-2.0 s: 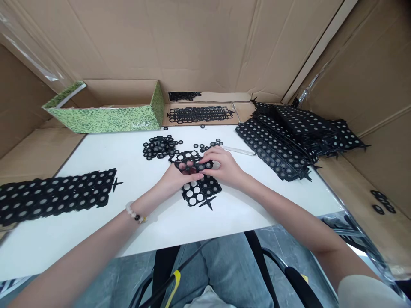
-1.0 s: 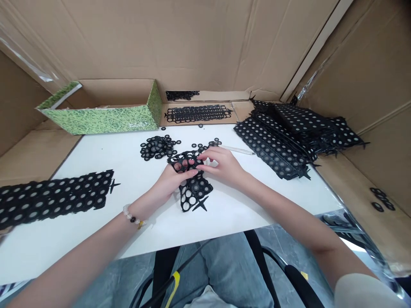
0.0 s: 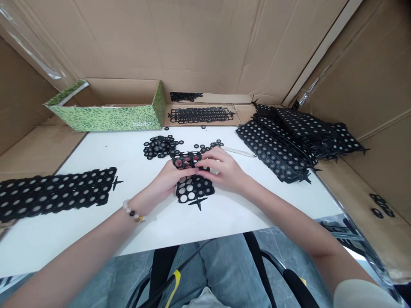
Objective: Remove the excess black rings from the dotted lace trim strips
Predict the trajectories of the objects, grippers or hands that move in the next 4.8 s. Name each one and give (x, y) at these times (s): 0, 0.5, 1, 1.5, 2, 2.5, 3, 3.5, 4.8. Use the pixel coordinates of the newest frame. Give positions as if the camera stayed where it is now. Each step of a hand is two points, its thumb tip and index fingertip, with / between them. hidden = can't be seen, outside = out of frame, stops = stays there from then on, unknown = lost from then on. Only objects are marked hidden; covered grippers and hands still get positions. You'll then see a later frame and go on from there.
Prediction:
black perforated ring strip: (193, 178) (194, 176) (194, 177) (192, 171) (192, 173) (192, 169) (191, 171) (190, 167) (194, 165)
left hand: (201, 170)/(198, 161) (204, 174)/(199, 165) (203, 174)/(196, 171) (199, 166)/(196, 162) (204, 172)/(198, 166) (201, 174)/(197, 161) (202, 173)/(197, 160) (201, 171)/(195, 164) (200, 166)/(196, 167)
right hand: (202, 167)/(197, 162) (200, 167)/(197, 164) (229, 135)/(223, 140) (211, 152)/(209, 150) (207, 154)/(206, 159) (217, 147)/(214, 147) (201, 165)/(200, 167) (225, 135)/(221, 140) (229, 135)/(225, 136)

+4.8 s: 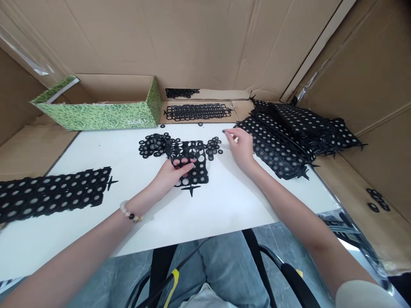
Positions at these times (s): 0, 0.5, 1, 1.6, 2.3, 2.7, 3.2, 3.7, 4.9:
black perforated ring strip: (190, 163) (190, 163) (189, 162) (187, 157) (186, 158) (184, 156) (185, 152) (189, 156) (185, 150)
left hand: (197, 164)/(192, 165) (195, 171)/(191, 161) (200, 174)/(196, 169) (193, 162)/(190, 161) (196, 166)/(195, 160) (193, 164)/(189, 160) (195, 168)/(190, 158) (199, 169)/(193, 165) (195, 164)/(186, 157)
right hand: (226, 132)/(221, 133) (195, 170)/(194, 164) (198, 168)/(197, 165) (214, 142)/(212, 143) (200, 159)/(197, 160) (220, 135)/(216, 137) (199, 159)/(195, 155) (202, 154)/(201, 157) (218, 136)/(216, 139)

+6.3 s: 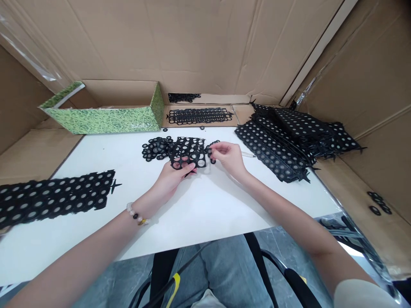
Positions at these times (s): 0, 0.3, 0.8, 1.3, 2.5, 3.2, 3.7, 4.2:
black perforated ring strip: (189, 153) (190, 153) (190, 154) (188, 156) (166, 138) (183, 69) (182, 86) (190, 117)
left hand: (198, 165)/(191, 162) (196, 162)/(193, 161) (199, 168)/(195, 162) (199, 173)/(195, 165) (165, 150)/(158, 158) (225, 228)/(234, 238) (214, 202)/(230, 197) (212, 198)/(229, 194)
right hand: (215, 149)/(213, 147) (223, 143)/(220, 142) (198, 169)/(197, 165) (202, 166)/(200, 170) unknown

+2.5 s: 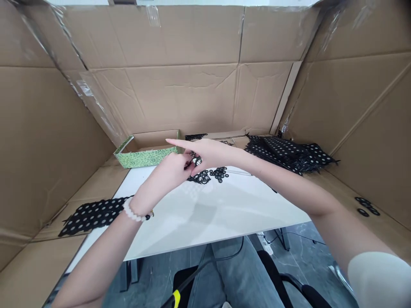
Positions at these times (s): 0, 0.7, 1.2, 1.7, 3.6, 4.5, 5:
black perforated ring strip: (196, 160) (201, 126) (198, 130) (204, 149) (212, 149) (207, 148) (207, 148)
left hand: (194, 167)/(192, 170) (232, 220)/(239, 227) (225, 206)/(235, 201) (223, 203)/(234, 199) (226, 205)/(230, 204) (220, 196)/(230, 192) (197, 174)/(204, 169)

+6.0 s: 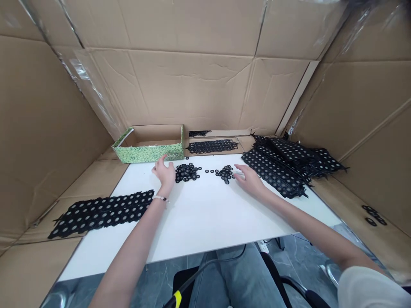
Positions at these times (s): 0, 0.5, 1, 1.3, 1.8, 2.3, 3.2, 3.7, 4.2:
black dotted ring strip: (105, 212) (105, 212) (105, 212) (105, 212) (105, 212) (105, 212) (121, 211) (191, 193) (194, 189)
white pen-shaped craft knife: hidden (256, 177) (257, 177) (257, 177) (257, 177) (257, 177) (260, 177) (242, 162) (247, 174)
small pile of black rings: (225, 174) (225, 174) (214, 170) (192, 166) hidden hidden hidden hidden hidden
left hand: (171, 163)/(169, 155) (165, 164)/(162, 157) (178, 161)/(177, 158) (185, 163)/(186, 160) (185, 163)/(186, 160) (176, 158)/(174, 153) (156, 200)/(152, 196) (218, 180)/(216, 178) (217, 178)/(216, 175)
right hand: (235, 172)/(234, 165) (254, 174)/(252, 172) (207, 168)/(218, 158) (188, 167)/(193, 157) (188, 159)/(186, 161) (174, 181)/(176, 163) (258, 177)/(254, 168) (235, 165)/(235, 163) (228, 174)/(227, 176)

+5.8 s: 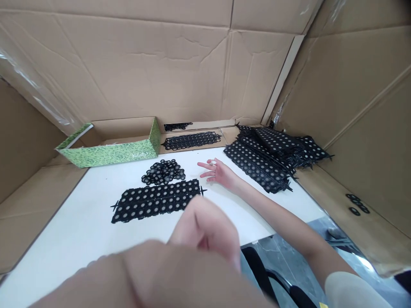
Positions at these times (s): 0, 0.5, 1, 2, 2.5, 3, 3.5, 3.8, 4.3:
black dotted ring strip: (158, 200) (159, 201) (159, 200) (162, 199) (162, 199) (164, 200) (166, 199) (169, 198) (172, 198)
white pen-shaped craft knife: (213, 163) (221, 165) (216, 179) (217, 178) (217, 181) (221, 175) (216, 181) (217, 179) (216, 178)
right hand: (212, 160)/(207, 166) (215, 158)/(211, 166) (203, 181)/(202, 178) (204, 179)/(204, 179) (204, 180)/(204, 181) (205, 176)/(206, 176) (202, 181)/(203, 182) stops

